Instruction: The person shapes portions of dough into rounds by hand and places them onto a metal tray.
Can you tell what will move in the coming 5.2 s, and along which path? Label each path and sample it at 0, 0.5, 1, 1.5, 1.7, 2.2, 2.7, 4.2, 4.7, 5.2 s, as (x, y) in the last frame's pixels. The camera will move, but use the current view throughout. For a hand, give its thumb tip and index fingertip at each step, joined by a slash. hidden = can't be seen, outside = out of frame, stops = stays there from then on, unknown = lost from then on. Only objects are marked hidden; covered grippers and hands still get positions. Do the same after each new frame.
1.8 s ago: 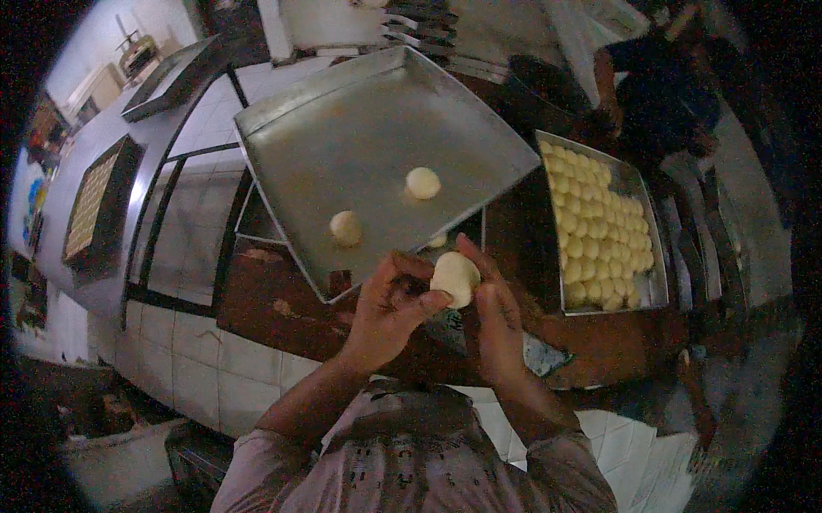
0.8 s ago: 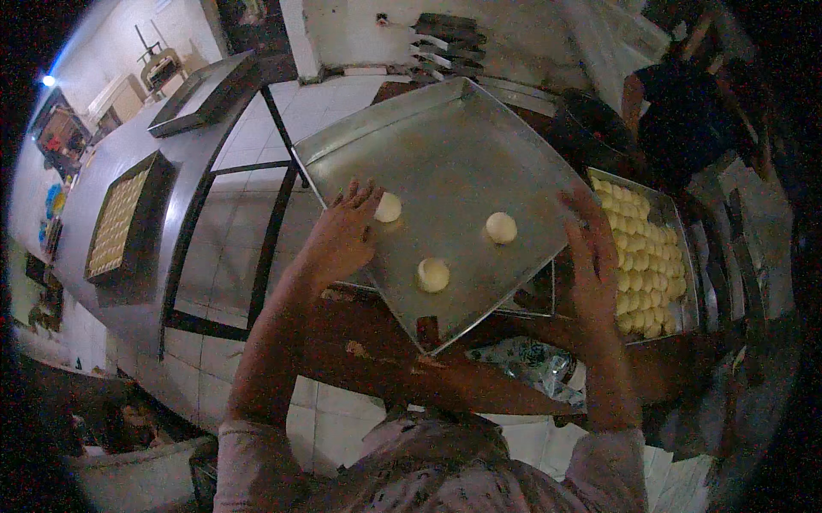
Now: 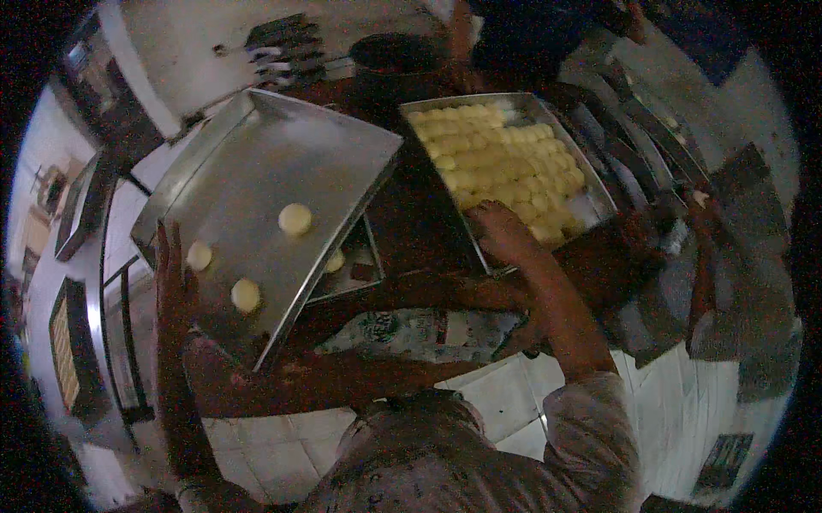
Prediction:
pale dough ball: hidden (448, 232) (448, 240) (340, 397) (299, 393) (344, 358) (341, 338) (326, 360) (324, 348) (325, 361)
green and white piping bag: (424, 333) (424, 333) (424, 333) (424, 333) (419, 331) (441, 325) (434, 330) (418, 357) stops
left hand: (196, 271)/(184, 238) (312, 407)/(310, 384) (334, 397)/(331, 380) (331, 394)/(320, 368) (275, 382)/(292, 371) (339, 365)/(329, 351) (338, 348)/(336, 332) (307, 333)/(317, 326) (306, 339)/(313, 331) (317, 345)/(330, 333)
right hand: (476, 228)/(476, 219) (491, 222)/(489, 205) (467, 240)/(455, 222) (367, 355)/(358, 336) (374, 340)/(378, 299) (394, 330)/(394, 290) (382, 333)/(371, 305) (352, 368)/(334, 356) (342, 348)/(339, 339) (343, 355)/(333, 345)

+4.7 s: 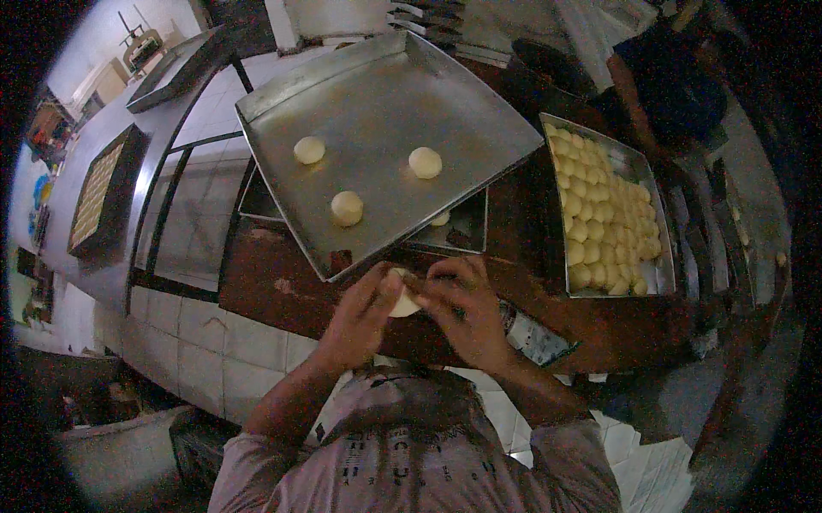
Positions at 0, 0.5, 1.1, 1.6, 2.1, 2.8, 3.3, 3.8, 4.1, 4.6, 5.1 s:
pale dough ball: (403, 295) (398, 308) (406, 325) (466, 294) (464, 264) (461, 257) (461, 248) (460, 253) (463, 253) (440, 238) (281, 103)
left hand: (393, 278)/(398, 274) (399, 289)/(410, 283) (400, 292)/(408, 291) (454, 293)/(447, 268) (441, 276)/(436, 260) (441, 275)/(434, 258) (442, 257)/(433, 243) (443, 257)/(430, 238) (447, 263)/(434, 248) (425, 247)/(415, 238) (241, 161)/(252, 151)
right hand: (420, 303)/(422, 292) (421, 309)/(418, 295) (426, 316)/(421, 294) (521, 230)/(475, 202) (494, 253)/(495, 212) (475, 258)/(463, 229) (478, 254)/(471, 221) (481, 254)/(465, 224) (485, 246)/(469, 220) (447, 247)/(455, 198) (287, 124)/(299, 67)

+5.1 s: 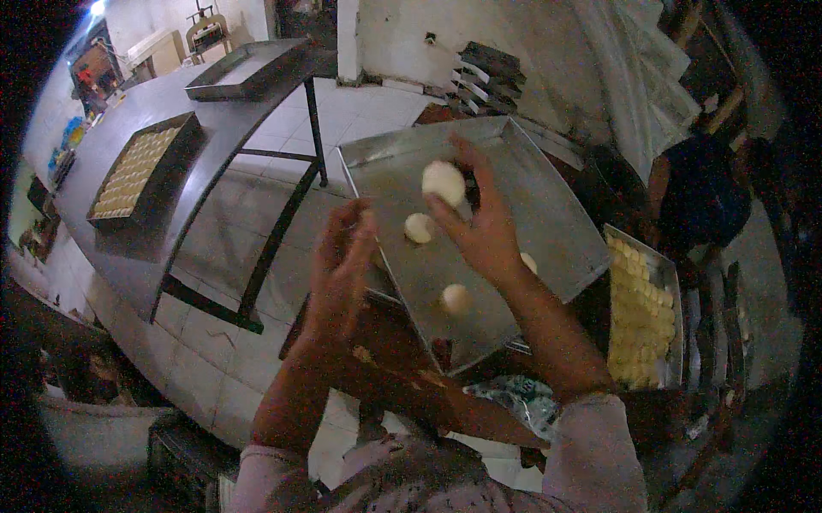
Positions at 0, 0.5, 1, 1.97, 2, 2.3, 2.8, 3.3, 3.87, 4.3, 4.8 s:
pale dough ball: (443, 185) (384, 175) (385, 189) (388, 180) stops
pale dough ball: hidden hidden hidden hidden hidden hidden (604, 371) (422, 416) (497, 381) (465, 381) (467, 389)
green and white piping bag: (520, 401) (520, 401) (520, 401) (520, 401) (520, 401) (520, 401) (520, 401) (544, 399) (544, 414) stops
left hand: (372, 226)/(376, 214) (329, 186)/(337, 166) (369, 206)/(385, 180) (358, 175)/(361, 161) (358, 172)/(361, 158) (407, 244)/(413, 217) (524, 423)/(530, 389) (437, 432)/(426, 402) (500, 397)/(494, 379) (463, 391)/(461, 378) (459, 415)/(454, 381)
right hand: (429, 201)/(453, 143) (477, 160)/(485, 125) (622, 384)/(621, 375) (621, 359)/(622, 352) (617, 353)/(618, 347) (604, 336)/(605, 327) (612, 387)/(629, 356) (499, 400)/(510, 369) (525, 404)/(526, 374) (511, 399)/(517, 375) (501, 406)/(506, 382)

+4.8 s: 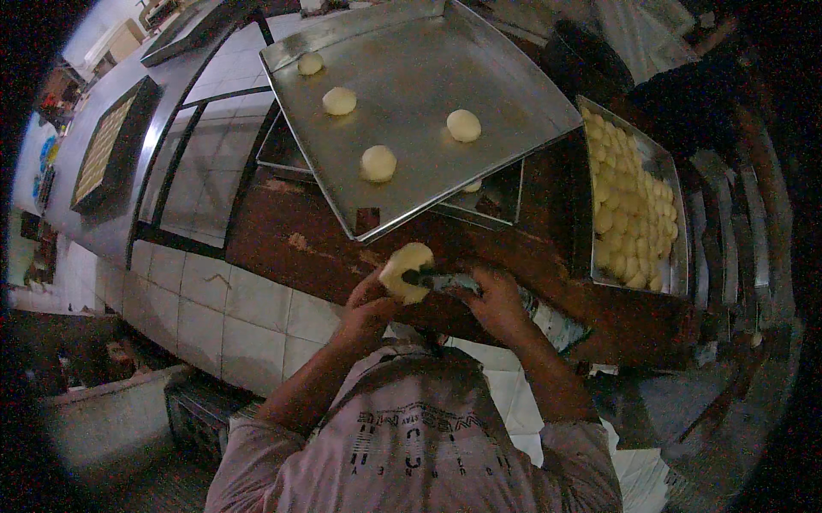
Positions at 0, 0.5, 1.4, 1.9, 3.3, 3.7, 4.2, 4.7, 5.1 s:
pale dough ball: (407, 272) (432, 280) (438, 274) (446, 281) (508, 253) (517, 236) (507, 233) (511, 238) (518, 234)
left hand: (396, 302)/(395, 265) (435, 305)/(417, 244) (447, 248)/(441, 248) (454, 272)/(449, 246) (501, 252)/(509, 225) (502, 242)/(501, 222) (495, 238)/(484, 224) (504, 240)/(497, 219) (516, 242)/(507, 218)
right hand: (454, 296)/(459, 268) (445, 305)/(449, 256) (466, 294)/(470, 278) (478, 285)/(480, 276) (549, 233)/(536, 203) (544, 241)/(546, 206) (539, 234)/(517, 206) (539, 233)/(521, 206) (546, 233)/(530, 204)

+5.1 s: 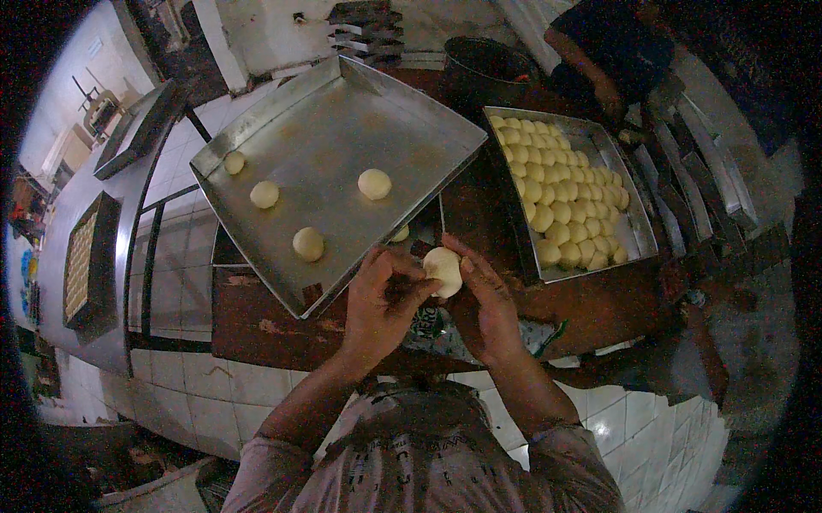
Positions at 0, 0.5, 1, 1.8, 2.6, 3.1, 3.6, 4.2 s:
pale dough ball: (442, 272) (443, 268) (352, 107) (333, 162) (330, 148) stops
pale dough ball: hidden hidden hidden hidden (554, 189) (339, 348) (349, 359) (408, 318)
left hand: (435, 283)/(419, 265) (426, 272)/(418, 265) (260, 192)/(269, 187) (333, 178)/(337, 148) (310, 311)/(312, 282) (349, 354)/(351, 336) (370, 378)/(354, 350) (411, 320)/(407, 308)
right hand: (463, 265)/(446, 241) (459, 264)/(451, 235) (337, 121)/(352, 77) (585, 290)/(584, 277) (563, 196)/(565, 181) (446, 322)/(443, 289) (431, 327)/(435, 292) (437, 314)/(433, 283)

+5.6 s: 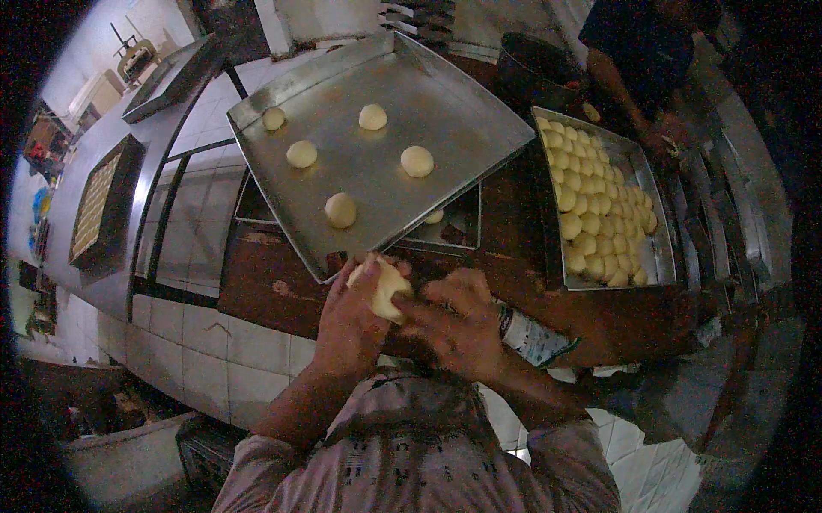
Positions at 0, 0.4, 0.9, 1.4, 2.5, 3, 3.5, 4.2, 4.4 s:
pale dough ball: (384, 287) (421, 302) (422, 307) (428, 313) (473, 277) (467, 272) (467, 272) (486, 239) (504, 136)
left hand: (396, 303)/(389, 257) (430, 305)/(425, 280) (422, 302)/(417, 287) (424, 291)/(426, 293) (456, 283)/(452, 263) (454, 283)/(444, 272) (455, 282)/(443, 265) (464, 246)/(462, 237) (429, 166)/(424, 152)
right hand: (409, 332)/(402, 306) (437, 297)/(434, 277) (436, 299)/(432, 281) (433, 301)/(429, 287) (495, 253)/(489, 218) (484, 265)/(467, 245) (491, 264)/(473, 237) (468, 262)/(506, 202) (500, 142)/(527, 103)

